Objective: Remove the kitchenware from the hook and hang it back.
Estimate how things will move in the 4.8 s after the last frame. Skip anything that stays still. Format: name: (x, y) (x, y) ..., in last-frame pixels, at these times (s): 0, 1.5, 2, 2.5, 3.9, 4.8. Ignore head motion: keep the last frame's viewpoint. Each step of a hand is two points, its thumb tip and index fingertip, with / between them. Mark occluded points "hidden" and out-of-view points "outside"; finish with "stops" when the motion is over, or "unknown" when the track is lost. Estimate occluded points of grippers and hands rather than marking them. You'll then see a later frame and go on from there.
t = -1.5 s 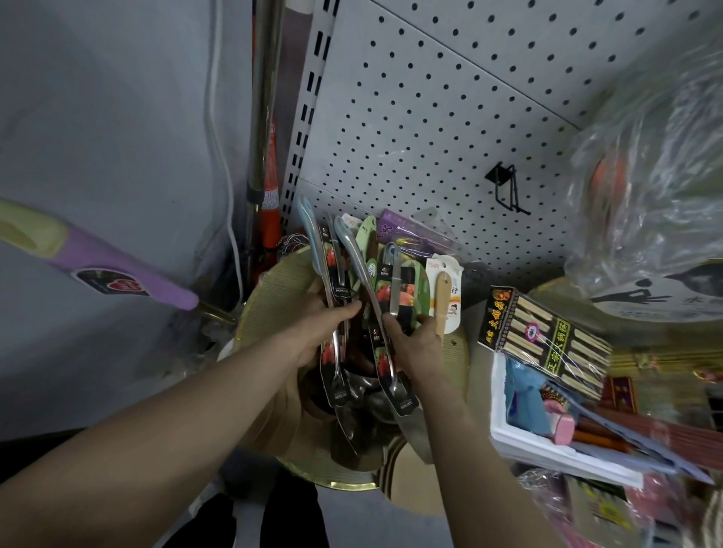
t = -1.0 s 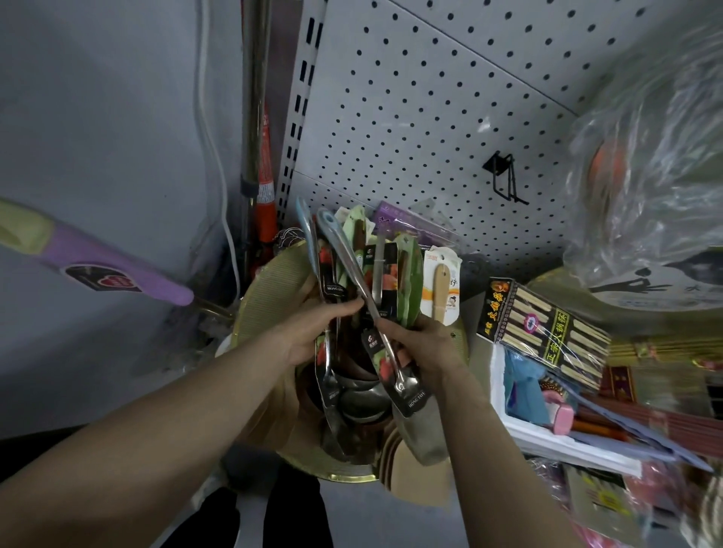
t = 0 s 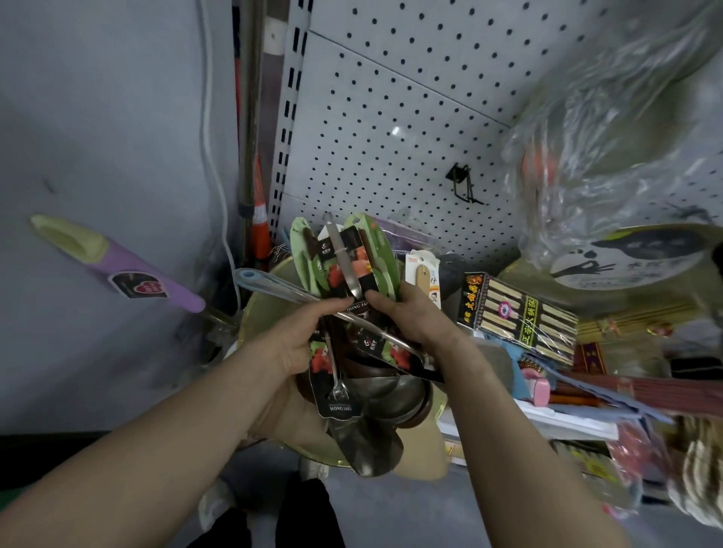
steel spatula with blue-tipped handle: (378, 333) outside outside outside outside outside
steel spatula with blue-tipped handle: (333, 367) outside outside outside outside outside
dark wooden ladles with green cards: (382, 277) outside outside outside outside outside
small steel ladle with black card: (356, 294) outside outside outside outside outside
dark wooden ladle with green card: (316, 277) outside outside outside outside outside
left hand: (364, 308)/(360, 318) outside outside outside outside outside
right hand: (364, 290)/(370, 295) outside outside outside outside outside

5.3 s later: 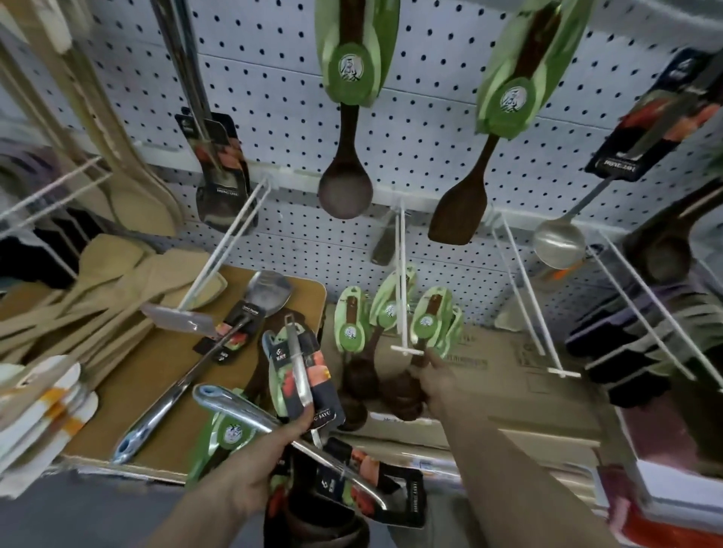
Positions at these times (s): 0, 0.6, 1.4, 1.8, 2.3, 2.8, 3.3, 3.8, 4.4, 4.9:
steel spatula with blue-tipped handle: (333, 466) (341, 449) (241, 469) (122, 445) (108, 415) (201, 332) (211, 357) stops
steel spatula with blue-tipped handle: (280, 508) (298, 510) outside outside (52, 529) outside (40, 515) (92, 490) (134, 488) (302, 497)
small steel ladle with black card: (310, 412) (317, 400) (138, 459) outside outside outside outside (48, 408) (244, 354) (431, 389)
dark wooden ladle with green card: (280, 395) (287, 384) hidden hidden hidden outside outside (95, 435) (130, 403) (293, 421)
small steel ladle with black card: hidden hidden hidden hidden hidden hidden hidden hidden (182, 484) (352, 505)
left hand: (320, 408)/(328, 435) (326, 393)/(337, 416) (220, 495)/(229, 481) (75, 486)/(104, 472) (53, 446)/(75, 431) outside/(19, 451) outside/(20, 413) (100, 431)/(99, 408) (152, 414)/(164, 410) (296, 411)/(307, 411)
right hand: (408, 371)/(410, 354) (376, 381)/(379, 394) (223, 451)/(240, 460) (78, 499)/(84, 438) (80, 421)/(54, 413) (191, 337)/(179, 329) (134, 375)/(122, 371) (120, 433)/(123, 423) (260, 383)/(253, 387) (427, 406)/(427, 416)

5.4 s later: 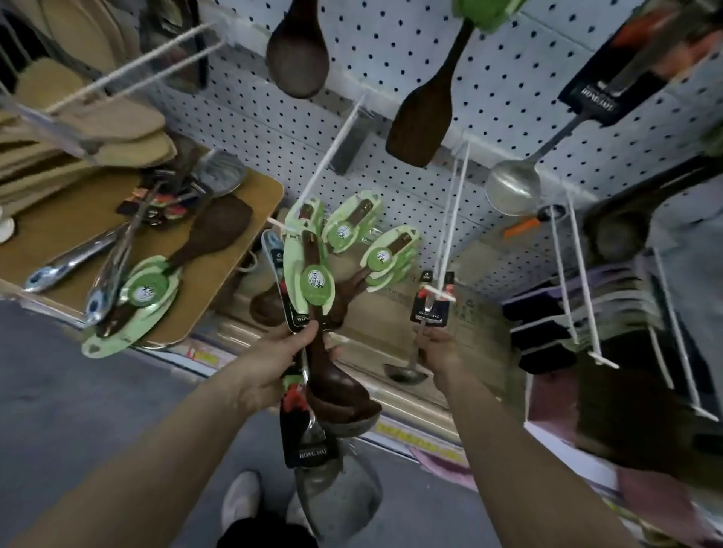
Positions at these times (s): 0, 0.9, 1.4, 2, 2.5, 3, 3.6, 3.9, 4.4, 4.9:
steel spatula with blue-tipped handle: (305, 407) (315, 390) (278, 399) (240, 384) (299, 374) (346, 352) (332, 351) (332, 351) (238, 344) (14, 303)
small steel ladle with black card: (424, 322) (425, 303) stops
dark wooden ladle with green card: (317, 322) (328, 320) (348, 298) (358, 267) stops
small steel ladle with black card: (339, 420) (348, 412) (278, 343) (238, 329) (296, 315) (428, 319) (436, 320) (442, 311) stops
left hand: (321, 324)/(330, 324) (332, 327)/(341, 321) (286, 344)/(293, 330) (239, 326)/(247, 312) (301, 311)/(306, 308) (352, 307)/(360, 297) (326, 298)/(345, 301) (324, 289)/(342, 290) (218, 289)/(249, 286) outside
right hand: (418, 342)/(412, 332) (369, 322)/(366, 330) (331, 331)/(331, 326) (340, 291)/(342, 277) (291, 351)/(296, 347) (415, 338)/(416, 344) (416, 332)/(420, 332) (413, 320)/(412, 321) (237, 394)/(237, 356) (98, 306)/(78, 265)

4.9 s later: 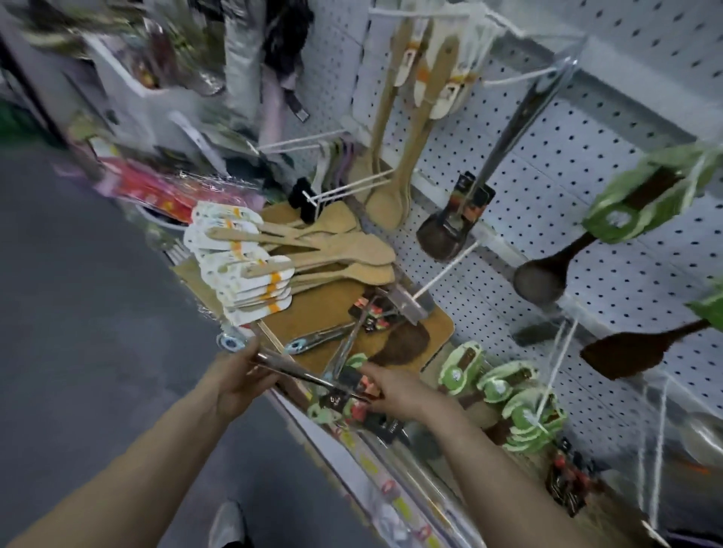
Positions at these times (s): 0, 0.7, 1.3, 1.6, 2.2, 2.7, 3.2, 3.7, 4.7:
steel spatula with blue-tipped handle: (333, 388) (347, 310) (360, 311) (360, 311) hidden hidden hidden hidden hidden
left hand: (261, 337)/(268, 348) (291, 332)/(295, 329) (272, 294)/(276, 292) (217, 276)/(218, 270) outside outside outside outside outside
right hand: (366, 404)/(356, 366) (380, 335)/(366, 295) (327, 309)/(311, 284) (272, 278)/(247, 250) outside outside outside outside outside

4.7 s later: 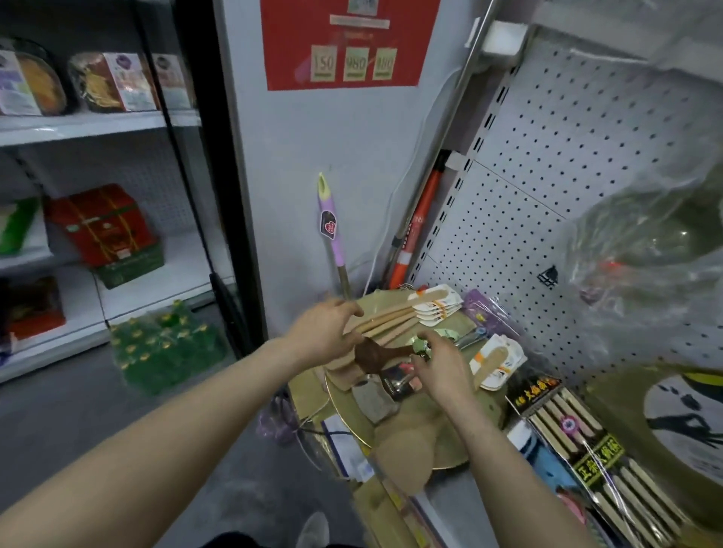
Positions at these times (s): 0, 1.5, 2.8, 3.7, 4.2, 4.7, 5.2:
bunch of light wooden spatulas with white cards: (458, 398) (420, 382) (473, 427) outside hidden hidden hidden
bunch of light wooden spatulas with white cards: (378, 328) (379, 367) (418, 403) outside outside outside outside
steel spatula with blue-tipped handle: (412, 375) (401, 369) (428, 422) outside outside hidden hidden
dark wooden ladle with green card: (407, 350) (395, 367) (418, 404) outside outside outside outside
light wooden spatula with white card: (384, 316) (389, 327) (470, 398) outside hidden hidden hidden
left hand: (362, 334)/(361, 309) (390, 334)/(389, 335) (441, 394)/(443, 409) outside unknown
right hand: (414, 358)/(418, 333) (408, 358)/(410, 363) (454, 386)/(460, 386) outside unknown

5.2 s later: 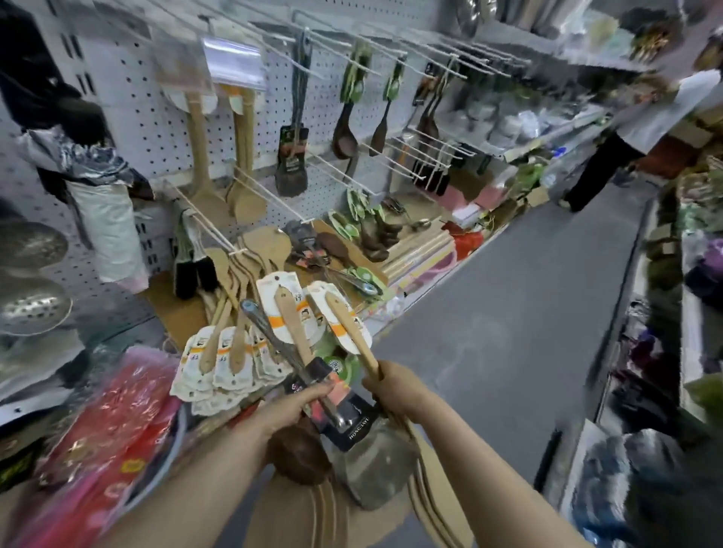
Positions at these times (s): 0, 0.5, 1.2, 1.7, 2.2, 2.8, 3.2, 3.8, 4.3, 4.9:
bunch of light wooden spatulas with white cards: (395, 407) (332, 316) (261, 292) (244, 302) (263, 287) stops
bunch of light wooden spatulas with white cards: (303, 424) (250, 368) (279, 372) (280, 392) (300, 354) (342, 345) (338, 340) (349, 335) (357, 324) (359, 316)
steel spatula with blue-tipped handle: (316, 395) (259, 336) (269, 343) (269, 356) (288, 325) (348, 308) (354, 287) (348, 261) (333, 260) (353, 242)
dark wooden ladle with green card: (314, 424) (257, 365) (280, 368) (263, 381) (296, 341) (346, 334) (341, 324) (338, 320) (344, 309) (353, 300)
light wooden spatula with white card: (308, 362) (238, 317) (229, 357) (226, 385) (265, 333) (342, 320) (348, 317) (333, 311) (340, 301) (336, 294)
left hand: (341, 374)/(334, 379) (282, 325)/(278, 353) (264, 338)/(273, 349) (251, 357)/(255, 364) (289, 321)/(290, 325) (355, 314)/(354, 313) (356, 318)/(354, 317) (344, 310)/(340, 313) (348, 296)/(339, 301) (350, 292)/(342, 289)
right hand: (366, 378)/(370, 384) (315, 317)/(317, 309) (269, 279)/(265, 290) (260, 293)/(238, 298) (270, 326)/(264, 323) (317, 313)/(307, 296) (336, 295)/(324, 289) (342, 259)/(338, 267) (327, 263)/(313, 266) (328, 298)/(326, 296)

